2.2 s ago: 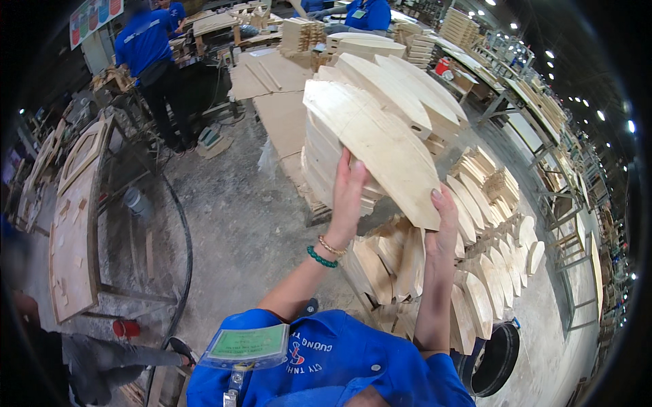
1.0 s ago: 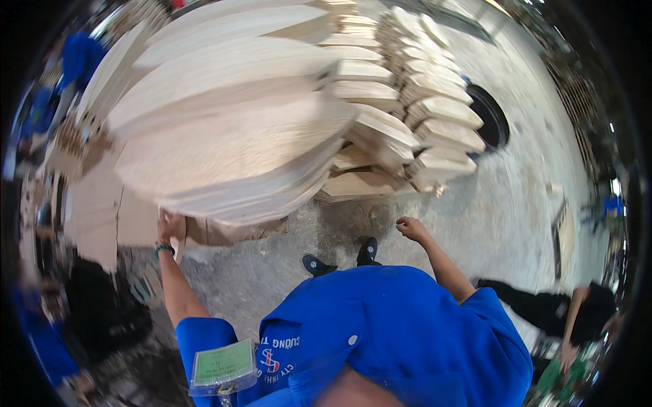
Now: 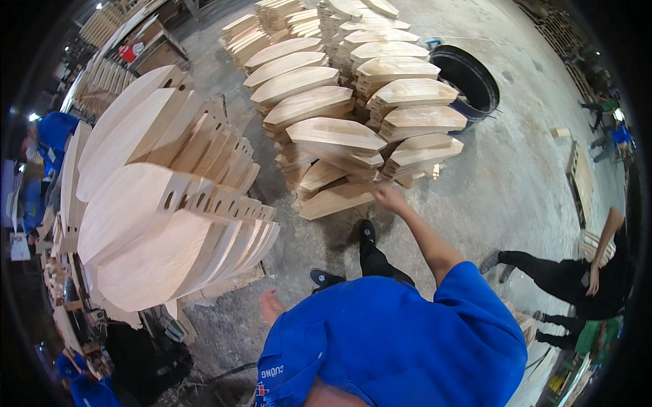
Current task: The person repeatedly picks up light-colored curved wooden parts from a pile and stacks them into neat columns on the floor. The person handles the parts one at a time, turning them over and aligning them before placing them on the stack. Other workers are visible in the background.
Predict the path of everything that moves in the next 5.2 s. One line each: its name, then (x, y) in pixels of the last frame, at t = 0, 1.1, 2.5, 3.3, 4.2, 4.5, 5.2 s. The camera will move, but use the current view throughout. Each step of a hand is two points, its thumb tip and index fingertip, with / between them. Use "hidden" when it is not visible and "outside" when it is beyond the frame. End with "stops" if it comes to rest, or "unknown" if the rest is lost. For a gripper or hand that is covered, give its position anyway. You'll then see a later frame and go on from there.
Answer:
bundle of curved wooden parts: (336, 140) (324, 157) (331, 252) (216, 350) (159, 286) (152, 290) (157, 285)
left hand: (269, 291)/(271, 288) (319, 158)/(332, 159) (333, 278)/(328, 261) (214, 358)/(206, 345) (151, 284)/(161, 279) (141, 286)/(156, 283) (146, 279)/(157, 274)
right hand: (373, 193)/(375, 191) (343, 170)/(346, 154) (355, 273)/(349, 243) (207, 333)/(213, 322) (153, 290)/(177, 268) (143, 304)/(161, 276) (156, 288)/(172, 270)

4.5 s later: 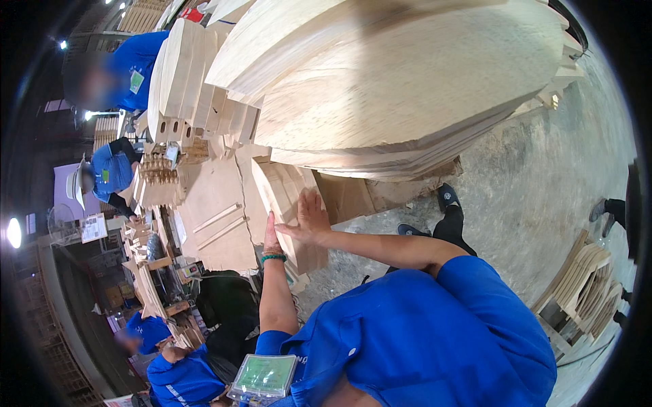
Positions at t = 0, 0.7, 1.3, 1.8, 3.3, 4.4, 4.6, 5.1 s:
bundle of curved wooden parts: (288, 212) (297, 202) (307, 194) (320, 205) stops
left hand: (269, 209)/(288, 206) (285, 193)/(299, 187) (295, 187)/(315, 181) (282, 196)/(284, 188) (577, 178)/(575, 175) (614, 182)/(609, 178) (603, 158)/(597, 157) (586, 102)/(585, 107)
right hand: (276, 230)/(305, 190) (300, 204)/(320, 181) (322, 184)/(326, 172) (376, 218)/(376, 224) (547, 260)/(547, 253) (583, 260)/(580, 260) (607, 211)/(603, 214) (587, 88)/(581, 84)

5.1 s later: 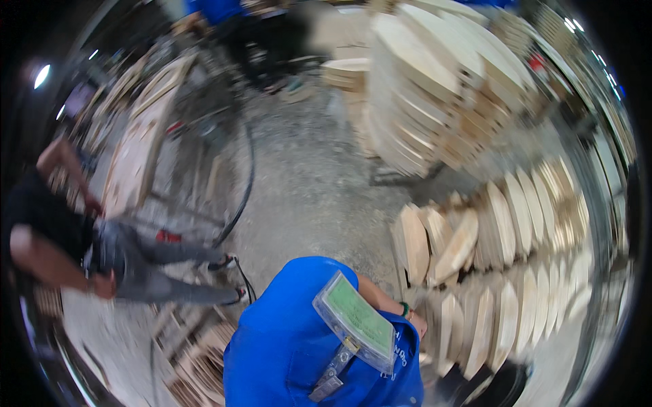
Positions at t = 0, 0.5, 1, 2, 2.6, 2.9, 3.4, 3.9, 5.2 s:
bundle of curved wooden parts: (446, 331) (446, 331) (444, 323) (444, 323) (563, 303) (537, 302) (545, 319) (529, 313) (537, 322)
left hand: (419, 340)/(413, 340) (443, 342)/(433, 336) (452, 339)/(433, 328) (446, 341)/(436, 335) (492, 259)/(491, 239) (362, 239)/(355, 229) (340, 239)/(337, 234) (313, 269)/(308, 269) (338, 248)/(335, 242)
right hand: (429, 372)/(431, 370) (453, 361)/(452, 356) (448, 359)/(442, 357) (445, 351)/(440, 336) (543, 331)/(566, 332) (511, 320)/(540, 326) (553, 314)/(565, 319) (522, 316)/(552, 310) (545, 310)/(565, 313)

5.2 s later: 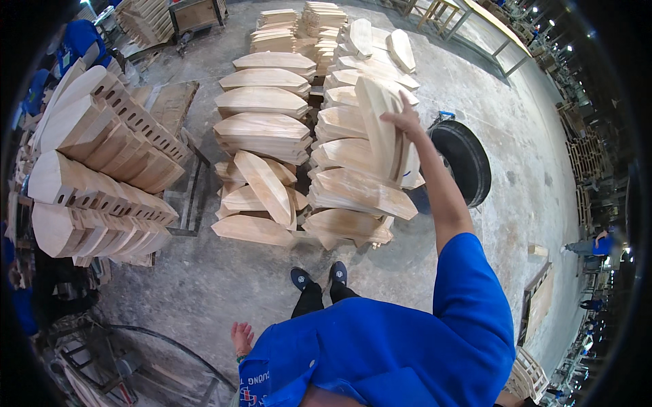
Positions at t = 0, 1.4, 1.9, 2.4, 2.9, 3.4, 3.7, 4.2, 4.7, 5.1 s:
bundle of curved wooden parts: (385, 130) (365, 141) (353, 124) (317, 163) (240, 261) (168, 362) (120, 347) (62, 267) (64, 236) (61, 242)
curved wooden part with blue mark: hidden (395, 135) (383, 137) (370, 139) stops
left hand: (236, 321)/(231, 318) (362, 119)/(351, 123) (327, 102)/(318, 100) (314, 147)/(292, 142) (230, 269)/(226, 247) (159, 364)/(162, 349) (112, 344)/(121, 333) (55, 255)/(66, 256) (73, 236)/(62, 217) (35, 233)/(31, 222)
right hand: (377, 116)/(395, 88) (409, 122)/(397, 122) (358, 104)/(354, 97) (336, 143)/(320, 143) (253, 226)/(242, 229) (180, 317)/(186, 313) (265, 259)/(274, 258) (239, 252)/(245, 255) (223, 291)/(230, 289) (204, 301)/(210, 299)

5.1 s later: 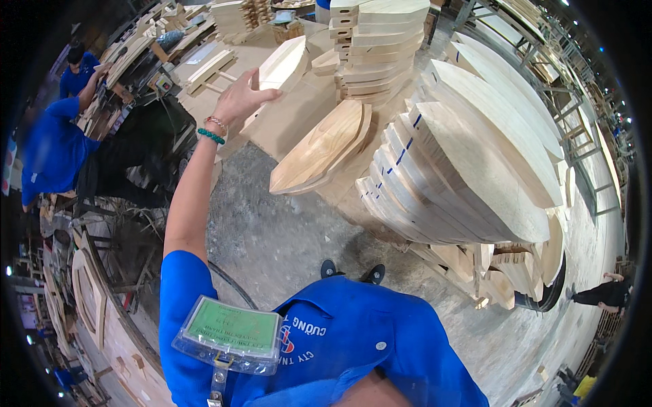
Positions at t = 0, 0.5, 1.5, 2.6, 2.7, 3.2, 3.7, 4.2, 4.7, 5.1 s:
bundle of curved wooden parts: (319, 146) (333, 142) hidden hidden hidden hidden hidden hidden hidden hidden
curved wooden part with blue mark: (551, 247) (551, 247) (551, 247) (551, 246) (548, 248) (556, 245) (547, 257) (531, 247) (518, 248) (517, 245)
curved wooden part with blue mark: hidden hidden hidden hidden hidden (577, 269) (577, 269) (577, 269) (575, 270) (589, 252)
left hand: (278, 96)/(254, 73) (337, 126)/(324, 126) (432, 198)/(424, 177) (520, 257)/(520, 254) (517, 254)/(515, 250) (521, 273)/(519, 268) (541, 261)/(550, 243) (532, 253)/(530, 244) (519, 254)/(517, 244) (519, 252)/(516, 242)
right hand: (401, 294)/(400, 294) (336, 244)/(331, 239) (412, 353)/(407, 353) (549, 256)/(558, 258) (554, 256)/(557, 259) (557, 256)/(562, 253) (548, 263)/(552, 252) (540, 268)/(546, 254) (539, 269)/(550, 260) (560, 247)/(565, 241)

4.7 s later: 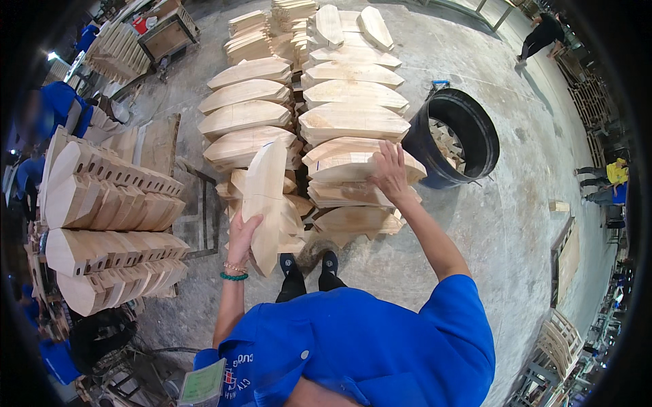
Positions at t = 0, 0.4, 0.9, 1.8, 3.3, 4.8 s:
curved wooden part with blue mark: (265, 203) (254, 205) (267, 197) (208, 189) (102, 355) (66, 299)
curved wooden part with blue mark: (362, 165) (363, 103) (377, 108) (224, 170) (121, 342) (63, 313)
left hand: (260, 216)/(259, 201) (253, 217)/(251, 203) (262, 215)/(259, 200) (255, 206)/(230, 188) (111, 350)/(107, 345) (88, 281)/(92, 267)
right hand: (371, 174)/(374, 150) (373, 121)/(378, 105) (374, 108)/(382, 95) (268, 175)/(273, 156) (175, 312)/(164, 303) (97, 291)/(104, 277)

